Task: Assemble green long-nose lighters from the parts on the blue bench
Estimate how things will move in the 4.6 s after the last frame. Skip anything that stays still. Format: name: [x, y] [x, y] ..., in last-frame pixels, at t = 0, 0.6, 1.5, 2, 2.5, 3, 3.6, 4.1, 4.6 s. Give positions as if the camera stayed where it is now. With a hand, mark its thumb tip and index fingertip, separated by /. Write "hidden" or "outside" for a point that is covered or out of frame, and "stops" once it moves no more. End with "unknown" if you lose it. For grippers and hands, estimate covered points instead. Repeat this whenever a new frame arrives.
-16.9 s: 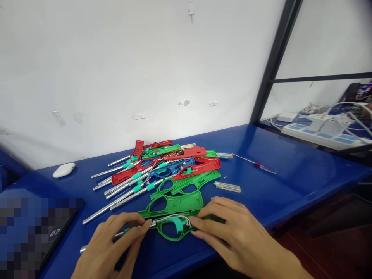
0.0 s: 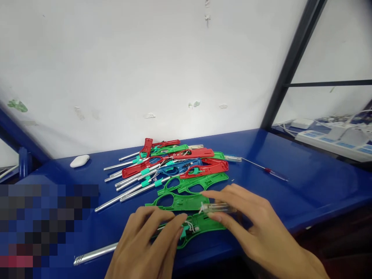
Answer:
green lighter half-shell with metal nozzle and teal trigger: hidden [183, 232] [183, 232] [184, 230] [181, 231] [178, 228] [184, 225] [182, 228] [181, 230]
clear plastic fuel tank: [219, 208] [218, 216] [219, 219] [217, 217] [218, 217] [218, 218] [216, 217] [208, 211] [206, 208]
right hand: [211, 211]/[200, 198] [208, 221]/[203, 216] [209, 220]/[211, 223] [209, 219]/[206, 219] [209, 219]/[204, 215] [209, 220]/[211, 227] [207, 222]/[202, 215] [202, 217]/[198, 212] [201, 211]/[197, 207]

